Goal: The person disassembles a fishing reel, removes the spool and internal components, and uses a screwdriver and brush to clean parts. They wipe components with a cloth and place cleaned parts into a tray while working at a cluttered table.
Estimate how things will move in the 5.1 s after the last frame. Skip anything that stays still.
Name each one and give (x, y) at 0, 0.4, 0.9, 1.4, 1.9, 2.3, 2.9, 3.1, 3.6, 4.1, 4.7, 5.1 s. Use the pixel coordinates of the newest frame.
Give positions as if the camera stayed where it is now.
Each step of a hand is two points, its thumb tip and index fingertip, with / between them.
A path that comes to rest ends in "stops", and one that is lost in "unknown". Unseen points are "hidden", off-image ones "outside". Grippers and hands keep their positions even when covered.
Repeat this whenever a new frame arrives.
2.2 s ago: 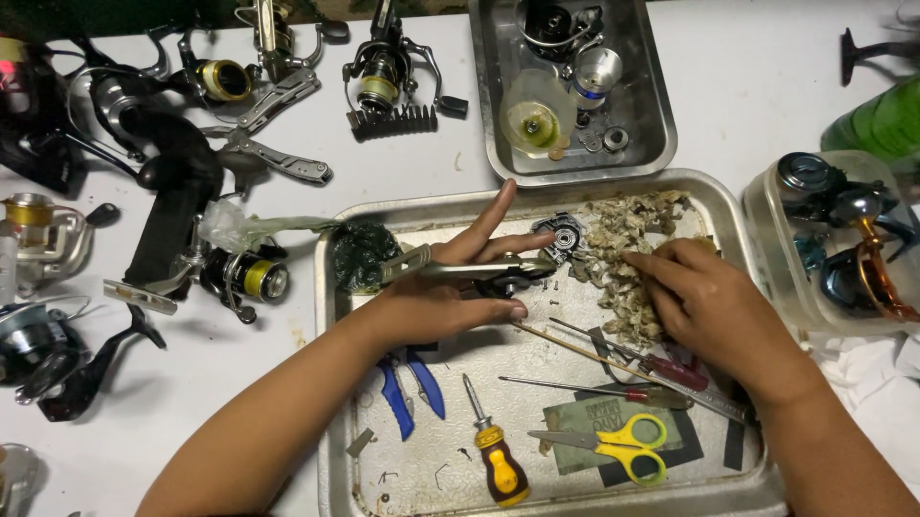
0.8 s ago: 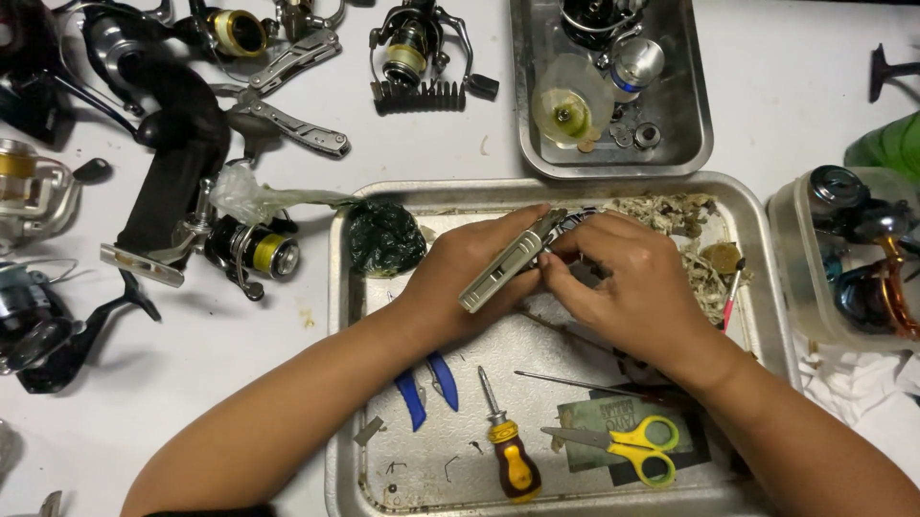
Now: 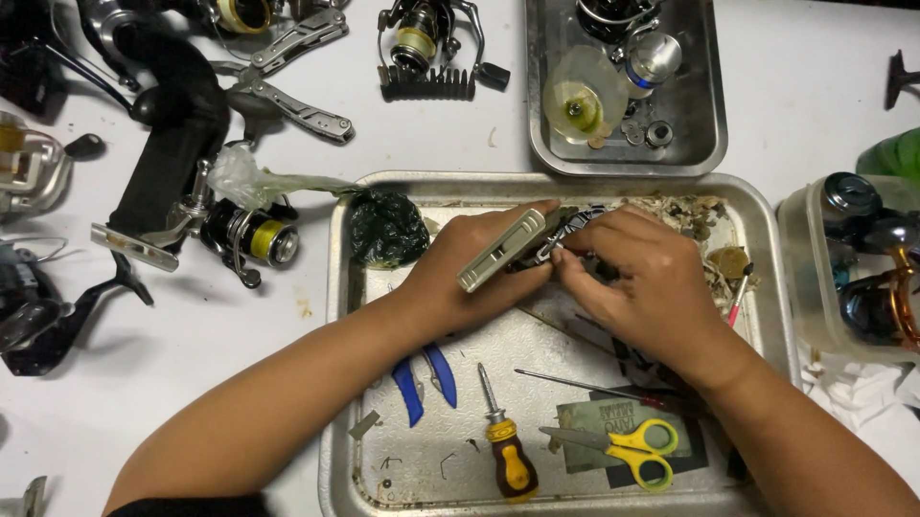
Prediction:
silver fishing reel body with foot: (525, 244) (526, 245) (534, 244) (520, 234) (518, 234) (521, 230) (521, 234) (523, 235) (533, 238) (532, 236) (536, 236) (553, 241)
left hand: (546, 268)/(557, 205) (540, 272)/(561, 208) (537, 274)/(555, 207) (557, 264)/(562, 229) (561, 264)/(558, 235) (556, 269)/(536, 243) (565, 284)/(533, 249) (562, 275)/(546, 244) (558, 272)/(539, 258) (560, 263)/(539, 255) (549, 253)/(562, 204) (551, 268)/(547, 149)
right hand: (560, 248)/(562, 255) (560, 253)/(559, 255) (557, 247)/(555, 253) (558, 248)/(565, 252) (557, 250)/(563, 254) (560, 248)/(565, 246) (545, 249)/(543, 239) (546, 248)/(552, 230) (546, 249)/(567, 232) (555, 240)/(576, 224) (555, 244)/(583, 217) (553, 249)/(587, 219)

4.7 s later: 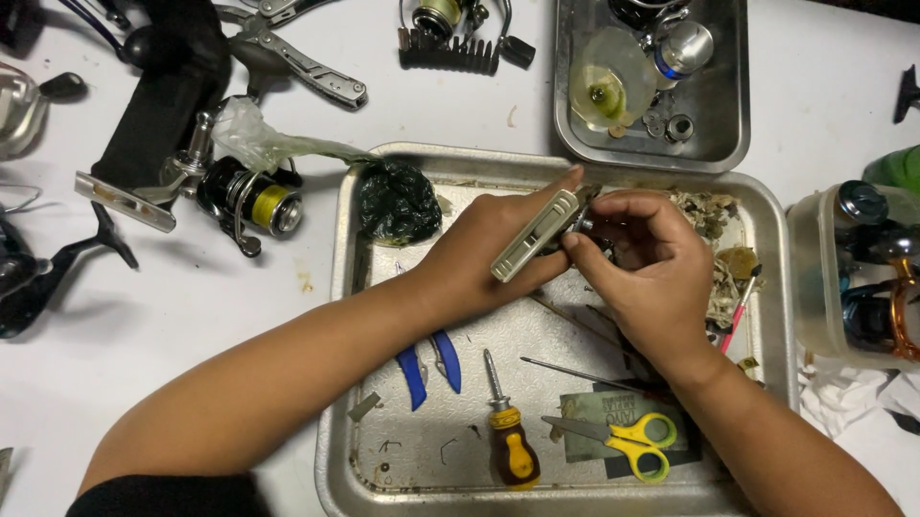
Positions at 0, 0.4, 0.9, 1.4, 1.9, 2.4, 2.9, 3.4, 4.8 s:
silver fishing reel body with foot: (553, 227) (570, 233) (596, 246) (590, 258) (567, 272) (565, 266) (566, 263) (573, 265) (553, 232)
round metal drive gear with shaft: hidden hidden hidden hidden hidden (583, 252) (581, 252) (588, 254) (631, 243)
left hand: (568, 246)/(585, 196) (566, 261)/(577, 137) (560, 257)/(592, 150) (559, 275)/(608, 181) (546, 273)/(606, 228) (557, 277)/(580, 220) (561, 277)/(584, 208) (557, 274)/(589, 214) (573, 267)/(582, 165)
right hand: (570, 237)/(601, 211) (568, 242)/(605, 213) (600, 238)/(631, 212) (612, 250)/(625, 217) (581, 283)/(602, 240) (579, 281)/(601, 256) (583, 282)/(603, 260) (594, 278)/(608, 259) (615, 267)/(630, 216)

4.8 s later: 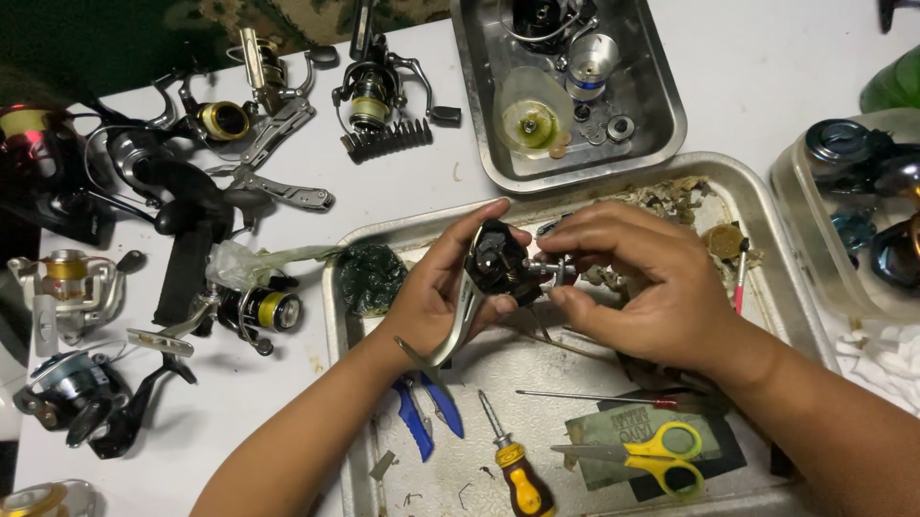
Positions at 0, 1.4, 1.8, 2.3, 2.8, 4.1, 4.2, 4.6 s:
silver fishing reel body with foot: (486, 276) (493, 256) (490, 266) (487, 259) (491, 188) stops
round metal drive gear with shaft: (555, 269) (590, 212) (592, 213) (591, 214) (582, 223) (547, 247) (544, 243) (552, 244)
small pink-handled brush: (740, 284) (740, 284) (740, 284) (740, 284) (740, 284) (740, 284) (740, 284) (794, 308)
left hand: (514, 302)/(504, 204) (487, 290)/(487, 246) (480, 293)/(476, 244) (466, 282)/(453, 232) (542, 260)/(542, 219) (546, 271)/(547, 228) (544, 268)/(542, 225) (552, 269)/(546, 214)
right hand: (548, 295)/(543, 244) (607, 220)/(589, 178) (609, 221)/(590, 181) (605, 220)/(587, 182) (602, 230)/(579, 193) (870, 225)/(872, 217) (844, 268)/(843, 270) (805, 314)/(795, 305)

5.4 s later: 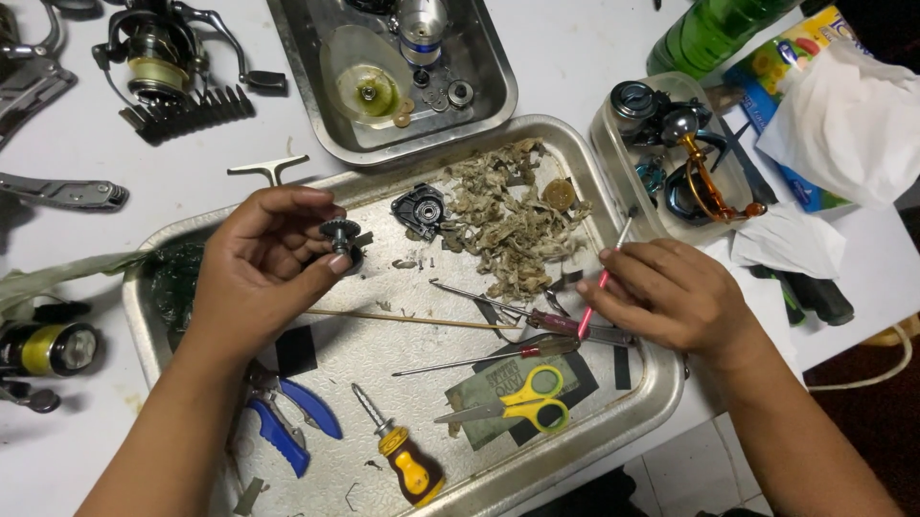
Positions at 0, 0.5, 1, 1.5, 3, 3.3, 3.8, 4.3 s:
round metal drive gear with shaft: (341, 234) (342, 233) (355, 238) (355, 235) (359, 225) stops
small pink-handled brush: (604, 277) (662, 174) (604, 175) (607, 179) (518, 180) (470, 209) (462, 218) (463, 215)
left hand: (345, 262)/(326, 205) (350, 261)/(331, 203) (357, 266)/(344, 215) (360, 266)/(346, 211) (367, 258)/(349, 190) stops
right hand: (592, 279)/(583, 285) (634, 183)/(648, 165) (586, 185)/(589, 174) (585, 190)/(591, 177) (513, 188)/(524, 173) (470, 218)/(474, 202) (463, 225)/(471, 208) (455, 226)/(458, 210)

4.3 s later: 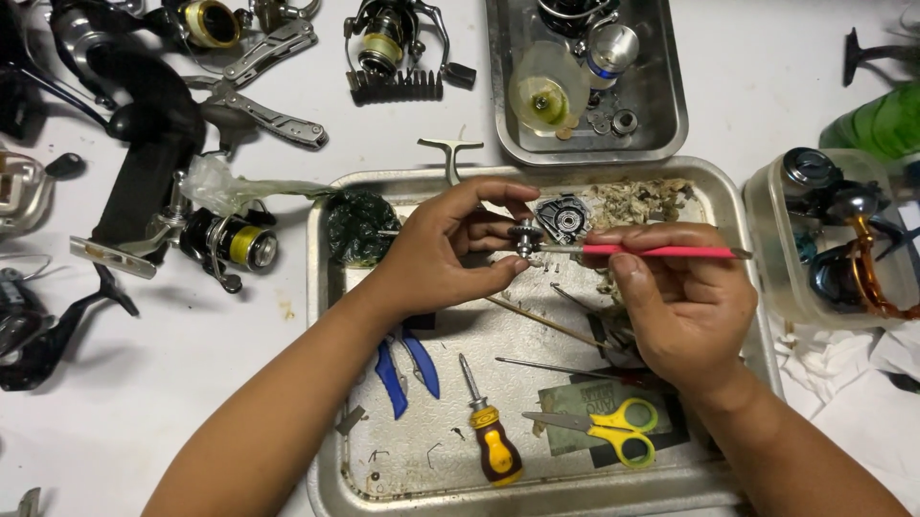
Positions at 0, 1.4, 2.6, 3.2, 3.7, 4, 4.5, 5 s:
small pink-handled brush: (647, 251) (637, 264) (633, 269) (616, 285) (643, 281) (624, 288) stops
left hand: (523, 270)/(533, 198) (525, 271)/(537, 188) (524, 275)/(547, 192) (527, 279)/(548, 196) (526, 276)/(547, 196) (526, 279)/(547, 196) (521, 271)/(549, 199) (520, 269)/(555, 204)
right hand: (621, 259)/(629, 244) (613, 268)/(621, 259) (610, 275)/(618, 262) (586, 286)/(589, 274) (612, 281)/(620, 271) (597, 289)/(603, 280) (605, 279)/(612, 270) (597, 278)/(602, 271)

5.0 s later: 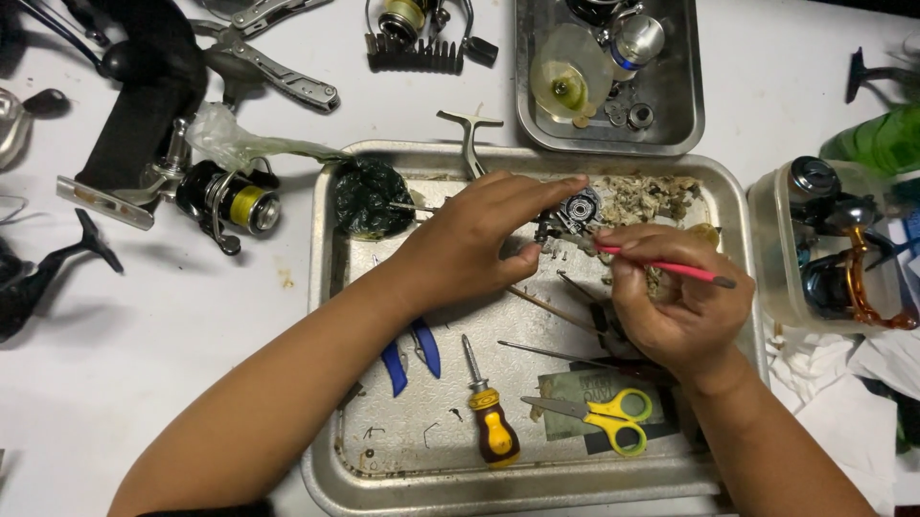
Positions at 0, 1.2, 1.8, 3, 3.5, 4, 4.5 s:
round metal drive gear with shaft: (545, 228) (549, 215) (545, 202) (545, 202) (545, 201) (546, 201) (542, 214)
small pink-handled brush: (650, 263) outside (777, 234) (786, 237) (832, 231) (749, 230) (666, 234)
left hand: (536, 247)/(583, 182) (539, 241)/(565, 153) (542, 233)/(550, 150) (541, 234)/(549, 155) (544, 230)/(544, 145) (549, 226)/(546, 142) (546, 238)/(544, 151)
right hand: (620, 258)/(626, 252) (914, 228)/outside (761, 234)/(761, 227) (769, 236)/(773, 226) (805, 227)/(824, 219) (718, 235)/(736, 219) (628, 236)/(641, 218)

